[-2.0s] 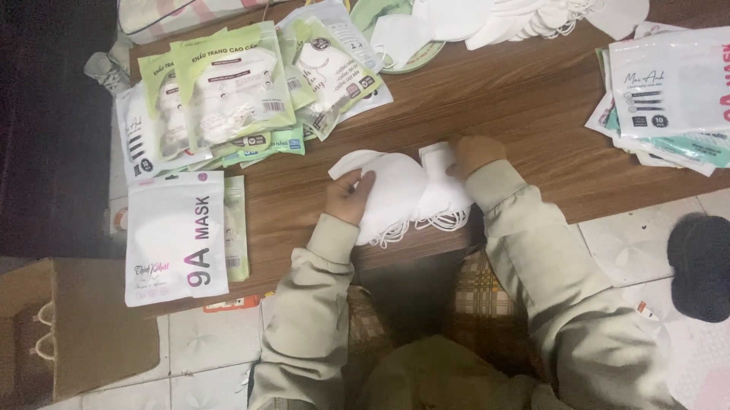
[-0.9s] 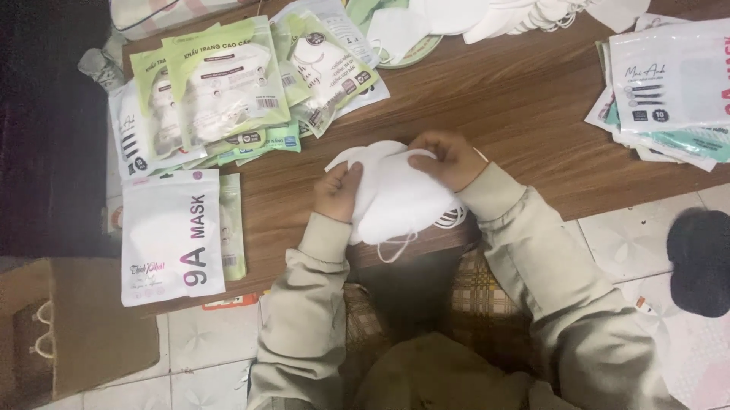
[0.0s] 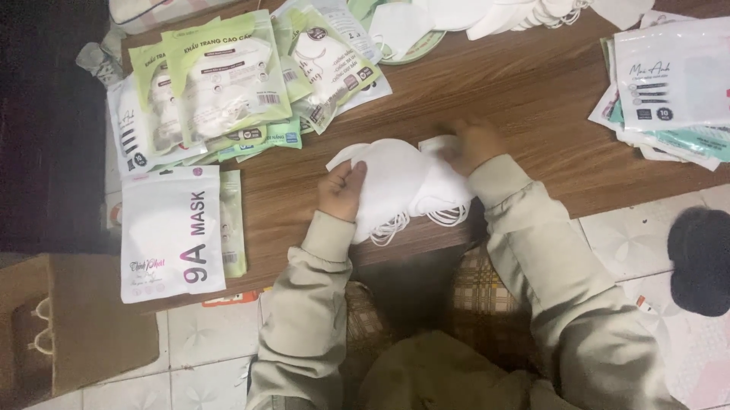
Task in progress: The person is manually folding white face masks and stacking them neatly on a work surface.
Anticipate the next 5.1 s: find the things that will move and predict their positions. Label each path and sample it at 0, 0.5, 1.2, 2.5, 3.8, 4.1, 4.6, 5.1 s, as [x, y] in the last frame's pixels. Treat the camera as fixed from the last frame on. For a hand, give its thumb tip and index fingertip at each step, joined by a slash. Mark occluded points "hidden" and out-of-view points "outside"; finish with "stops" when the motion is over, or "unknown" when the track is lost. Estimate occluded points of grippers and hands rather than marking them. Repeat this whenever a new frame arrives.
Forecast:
stack of folded white face masks: [388, 187] [390, 187] [387, 188] [396, 208] [390, 190] [388, 190] [382, 195] [394, 200]
white face mask: [443, 177] [445, 178] [442, 177] [405, 203] hidden hidden hidden hidden
white face mask: hidden hidden hidden hidden [447, 171] [453, 159] [412, 177] [399, 196]
left hand: [356, 163]/[363, 159] [357, 163]/[364, 160] [356, 164]/[362, 160] [380, 171]/[381, 169] [361, 164]/[365, 161] [360, 164]/[363, 161] [356, 165]/[359, 162] [373, 169]/[374, 166]
right hand: [441, 149]/[445, 127] [442, 167]/[451, 135] [452, 148]/[452, 135] [405, 174]/[402, 169] [457, 143]/[460, 133] [473, 122]/[474, 114] [424, 147]/[423, 143] [401, 163]/[402, 160]

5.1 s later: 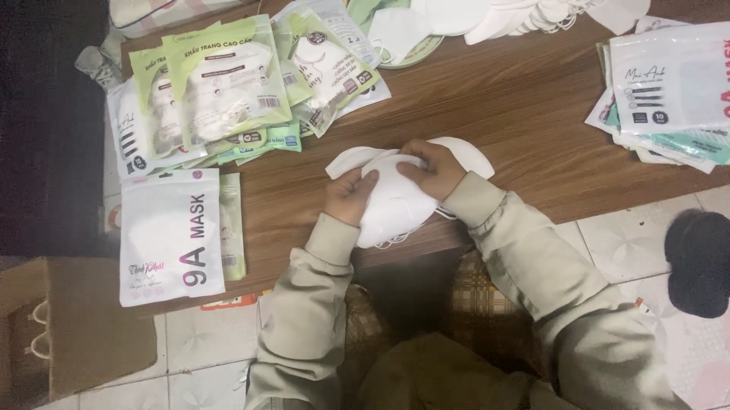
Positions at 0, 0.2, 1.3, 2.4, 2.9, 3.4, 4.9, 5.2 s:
stack of folded white face masks: [392, 202] [392, 196] [391, 195] [393, 201] [379, 180] [366, 175] [378, 186] [375, 185]
pile of flat white face masks: [359, 162] [359, 162] [359, 162] [359, 162] [365, 190] [372, 223] [458, 131] [458, 131]
white face mask: [465, 162] [465, 162] [445, 153] [400, 197] hidden hidden hidden hidden
white face mask: hidden hidden hidden hidden hidden hidden [465, 132] [444, 156]
left hand: [372, 170]/[373, 168] [366, 169]/[369, 166] [364, 168]/[369, 166] [372, 172]/[373, 170] [343, 162]/[340, 156] [327, 161]/[327, 154] [349, 167]/[349, 161] [349, 166]/[350, 160]
right hand: [400, 165]/[400, 162] [419, 144]/[416, 143] [472, 127]/[475, 124] [406, 163]/[408, 158] [427, 129]/[424, 127] [395, 170]/[399, 148] [466, 140]/[473, 120] [447, 164]/[448, 139]

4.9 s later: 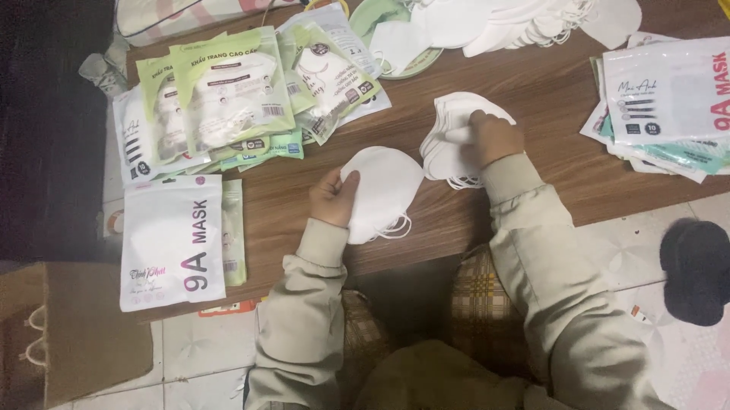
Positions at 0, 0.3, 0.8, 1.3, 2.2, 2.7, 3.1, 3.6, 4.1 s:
white face mask: [465, 139] [446, 163] [409, 201] [395, 201] hidden hidden hidden hidden hidden
white face mask: hidden hidden [472, 131] [472, 131] [472, 131] [472, 131] [468, 134] [459, 125] [396, 190]
left hand: [351, 173]/[351, 167] [351, 172]/[352, 166] [361, 175]/[359, 167] [376, 183]/[374, 176] [368, 178]/[367, 171] [367, 179]/[367, 171] [367, 180]/[367, 173] [358, 176]/[356, 172] [368, 181]/[366, 173]
right hand: [467, 147]/[474, 127] [449, 170]/[450, 146] [403, 211]/[405, 179] [388, 203]/[395, 177] [466, 143]/[489, 112] [462, 146]/[491, 113] [464, 146]/[490, 106] [489, 110]/[500, 103] [407, 175]/[414, 163]

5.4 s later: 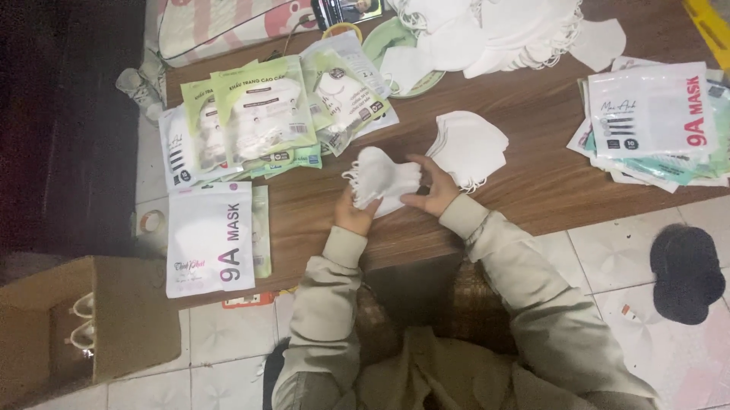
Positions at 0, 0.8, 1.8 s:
stack of folded white face masks: [383, 182] [392, 188] [384, 205]
left hand: [379, 200]/[363, 181] [401, 207]/[364, 169] [366, 177]/[344, 161]
right hand: [394, 201]/[406, 154] [397, 204]/[405, 188] [383, 202]/[382, 183]

